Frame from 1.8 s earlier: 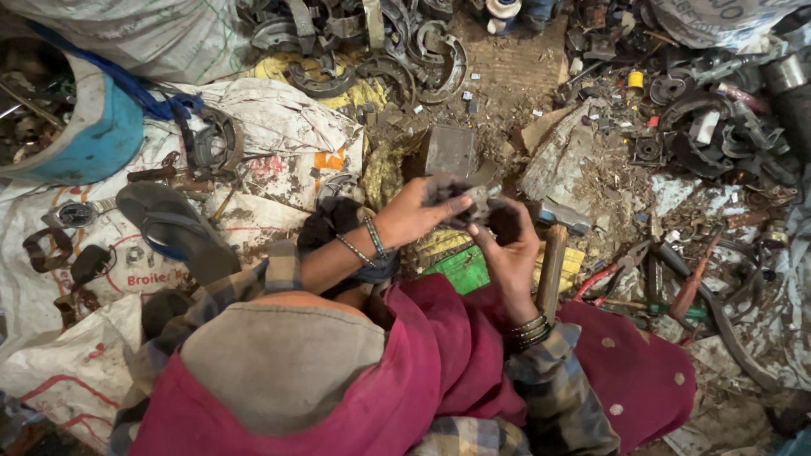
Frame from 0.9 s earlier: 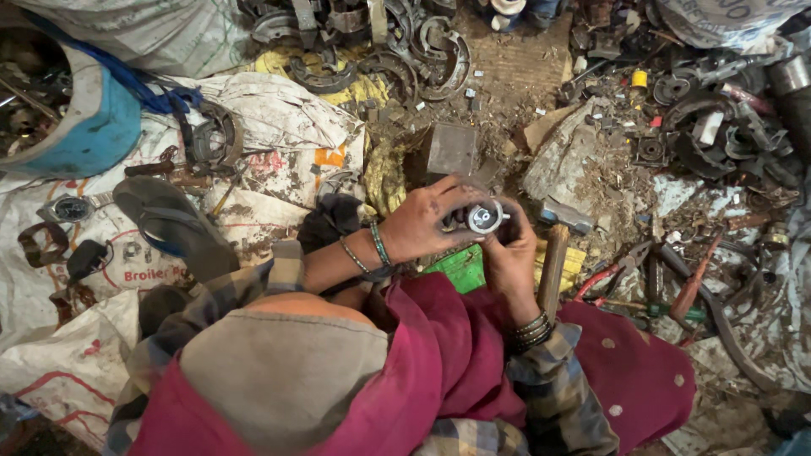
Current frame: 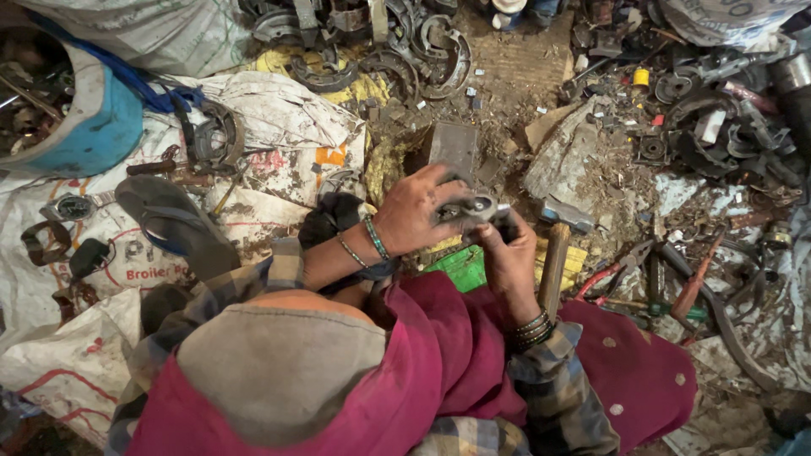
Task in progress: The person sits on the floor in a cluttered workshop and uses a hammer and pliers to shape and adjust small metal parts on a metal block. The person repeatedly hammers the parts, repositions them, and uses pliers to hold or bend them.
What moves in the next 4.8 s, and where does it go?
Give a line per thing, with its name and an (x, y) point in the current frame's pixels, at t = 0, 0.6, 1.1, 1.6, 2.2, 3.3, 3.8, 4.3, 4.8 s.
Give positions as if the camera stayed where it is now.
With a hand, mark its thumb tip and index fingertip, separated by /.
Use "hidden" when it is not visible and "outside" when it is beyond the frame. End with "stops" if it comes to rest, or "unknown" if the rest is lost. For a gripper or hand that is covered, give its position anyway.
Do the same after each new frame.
small round metal part: (479, 210) (471, 199) (473, 194) (474, 196) (469, 197) (434, 157) (425, 171) stops
wooden-handled hammer: (556, 253) (556, 253) (556, 253) (556, 253) (556, 253) (543, 257) (520, 254) (651, 188) (484, 181)
left hand: (474, 223)/(467, 195) (464, 220)/(470, 178) (468, 218)/(466, 181) (469, 218)/(465, 185) (461, 210)/(467, 183) (444, 145)/(436, 140) (399, 189)/(387, 159) (393, 190)/(376, 162) (387, 185)/(364, 155)
right hand: (483, 225)/(483, 208) (472, 219)/(483, 200) (494, 215)/(497, 194) (477, 217)/(489, 195) (474, 217)/(489, 194) (545, 258)/(537, 269) (513, 273)/(523, 265) (748, 260)/outside (511, 209)/(534, 199)

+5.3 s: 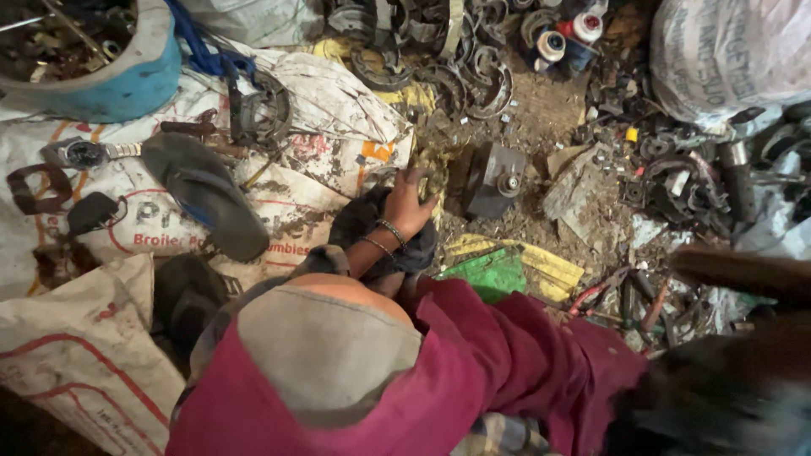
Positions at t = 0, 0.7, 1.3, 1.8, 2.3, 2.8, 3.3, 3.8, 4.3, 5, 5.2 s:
small round metal part: (509, 184) (509, 184) (543, 193) (561, 242) (549, 248) (559, 241) (547, 244) (535, 241) (508, 216) (501, 169) (507, 170)
wooden-handled hammer: (741, 272) (559, 249) (626, 243) (626, 243) (626, 243) (626, 243) (626, 243) (626, 243) (626, 243) (557, 249) (560, 248)
left hand: (442, 192)/(430, 161) (474, 195)/(477, 168) (522, 207)/(531, 184) (526, 251)/(536, 224) (520, 258)/(526, 231) (525, 252)/(543, 215) (521, 260)/(539, 223) (514, 258)/(535, 226) (495, 206)/(503, 197) (491, 180)/(499, 150) (490, 185)/(492, 140)
right hand: (781, 279)/outside (527, 257)/(521, 259) (553, 237)/(556, 219) (539, 261)/(536, 233) (522, 263)/(523, 238) (536, 253)/(539, 229) (534, 254)/(515, 234) (523, 245)/(508, 242) (504, 246)/(504, 236) (517, 266)/(530, 269) (522, 252)/(514, 258)

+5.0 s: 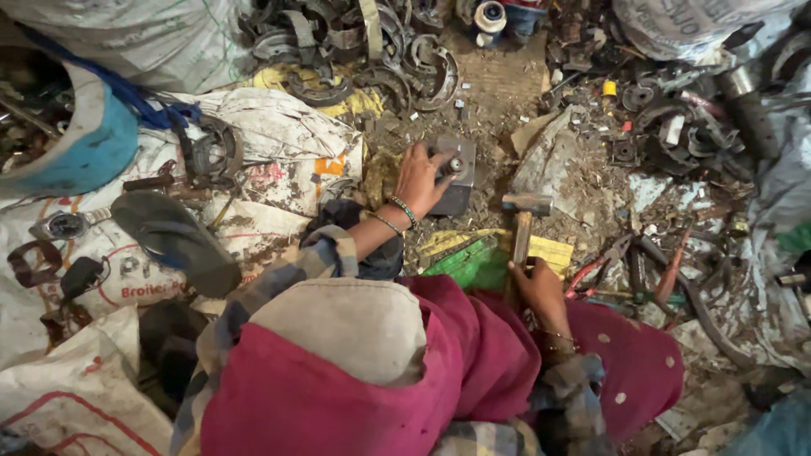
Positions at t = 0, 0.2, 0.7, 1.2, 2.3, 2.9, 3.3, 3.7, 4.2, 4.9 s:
small round metal part: (454, 165) (455, 166) (455, 166) (455, 166) (455, 166) (453, 147) (451, 137) (454, 166) stops
wooden-handled hammer: (522, 238) (518, 238) (508, 233) (683, 190) (571, 204) (541, 236) (542, 236) (542, 241) (531, 245) (564, 183)
left hand: (456, 177)/(456, 145) (452, 183)/(440, 136) (393, 223)/(385, 200) (394, 221)/(386, 202) (408, 166)/(410, 150) (448, 114)/(447, 110) (446, 134)/(438, 132) (440, 165)/(440, 153) (392, 220)/(393, 200) (394, 218)/(395, 199)
right hand: (510, 260)/(529, 259) (510, 244)/(508, 251) (521, 240)/(523, 243) (713, 207)/(717, 178) (587, 227)/(566, 237) (539, 265)/(524, 280) (535, 264)/(520, 278) (528, 262)/(522, 273) (519, 259)/(523, 263) (557, 180)/(562, 184)

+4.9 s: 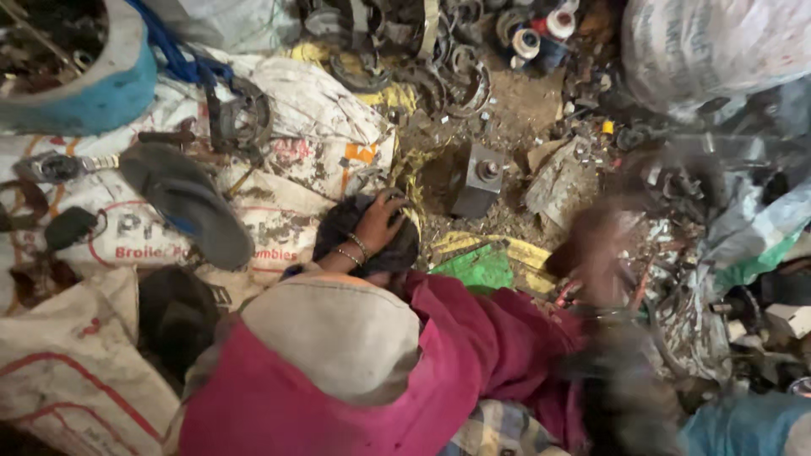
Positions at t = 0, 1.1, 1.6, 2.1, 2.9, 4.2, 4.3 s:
small round metal part: (488, 170) (488, 170) (488, 170) hidden hidden (536, 224) (522, 225)
wooden-handled hammer: (627, 203) (567, 243) (558, 245) (550, 247) (533, 247) (590, 245) (602, 245)
left hand: (410, 211)/(415, 193) (435, 203)/(430, 168) (413, 208)/(414, 179) (412, 206)/(408, 178) (339, 79)/(315, 54) (496, 221)/(517, 211) (492, 222)/(517, 208)
right hand: (583, 199)/(579, 203) (536, 269)/(542, 269) (718, 232)/(720, 221) (539, 257)/(535, 268) (530, 269)/(525, 281) (497, 235)/(522, 197) (490, 233)/(513, 204)

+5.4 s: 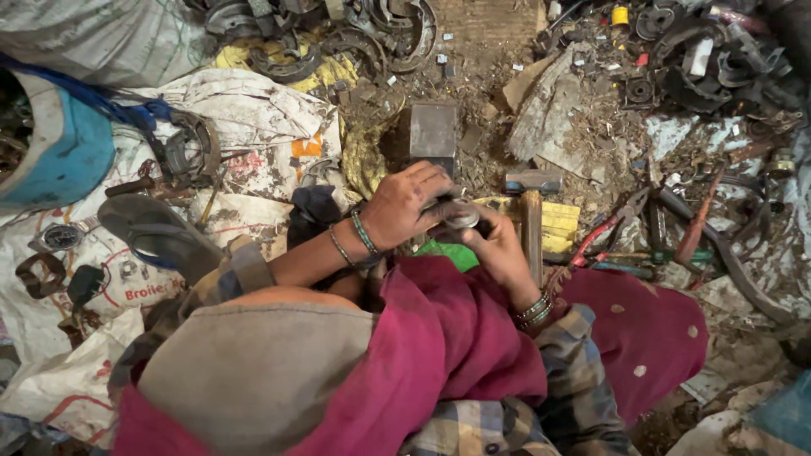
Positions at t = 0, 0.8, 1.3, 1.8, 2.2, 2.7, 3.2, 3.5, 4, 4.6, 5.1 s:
small round metal part: (459, 218) (464, 212) (460, 206) (442, 163) (428, 134) (428, 138) (417, 143) (418, 141) (422, 136) (423, 133) (439, 128)
orange-handled screwdriver: (698, 220) (698, 220) (698, 220) (698, 220) (698, 220) (698, 220) (698, 220) (698, 220) (711, 211) (680, 214) (529, 180)
left hand: (458, 210)/(452, 190) (463, 242)/(473, 185) (456, 233)/(473, 186) (454, 184)/(446, 141) (432, 154)/(432, 113) (429, 155)/(432, 117) (421, 163)/(422, 115) (424, 160)/(421, 115) (423, 148)/(426, 116) (426, 145)/(429, 113) (435, 143)/(441, 109)
right hand: (461, 232)/(450, 208) (476, 221)/(464, 231) (469, 225)/(455, 227) (459, 220)/(443, 199) (443, 227)/(445, 196) (443, 224)/(447, 207) (538, 207)/(547, 183) (668, 216)/(696, 215) (666, 212)/(681, 224) (672, 205)/(678, 221) (568, 197)/(596, 178)

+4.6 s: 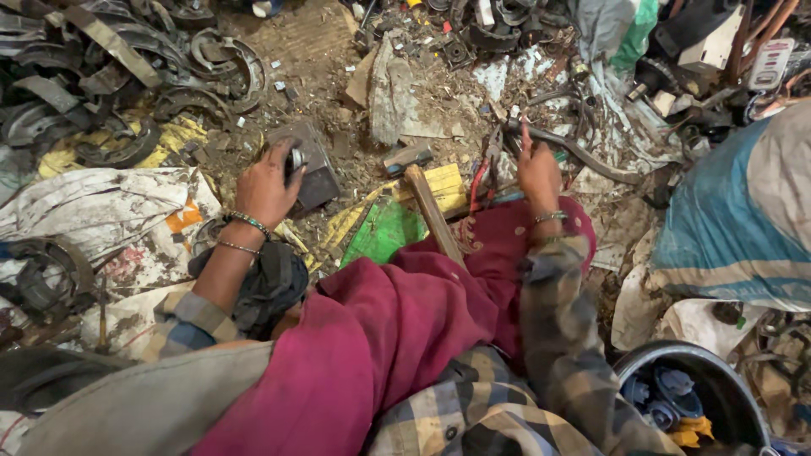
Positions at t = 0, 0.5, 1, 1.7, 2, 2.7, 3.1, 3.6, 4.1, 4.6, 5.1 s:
small round metal part: (294, 161) (308, 150) (309, 154) (307, 154) (305, 152) hidden hidden hidden hidden hidden hidden
wooden-handled hammer: (427, 204) (427, 204) (427, 204) (427, 204) (427, 204) (427, 204) (427, 204) (427, 204) (415, 190) (426, 187) (446, 133)
orange-handled screwdriver: (526, 137) (336, 174) (272, 166) (242, 158) (227, 151) (228, 146) (288, 124) (343, 118) (324, 134) (327, 125) (352, 114)
left hand: (303, 170)/(292, 141) (312, 165)/(301, 133) (313, 165)/(306, 133) (314, 167)/(307, 134) (313, 164)/(304, 134) (341, 173)/(316, 147) (348, 143)/(357, 127) (349, 140)/(346, 142) (323, 139)/(346, 127) (334, 128)/(341, 120) (352, 137)/(349, 134)
right hand: (521, 134)/(532, 144) (431, 160)/(442, 135) (401, 143)/(412, 114) (378, 125)/(387, 100) (354, 121)/(361, 91) (347, 116)/(353, 88) (333, 112)/(334, 85) (436, 177)/(449, 144) (408, 205)/(402, 211) (414, 209)/(430, 174) (447, 187)/(472, 151)

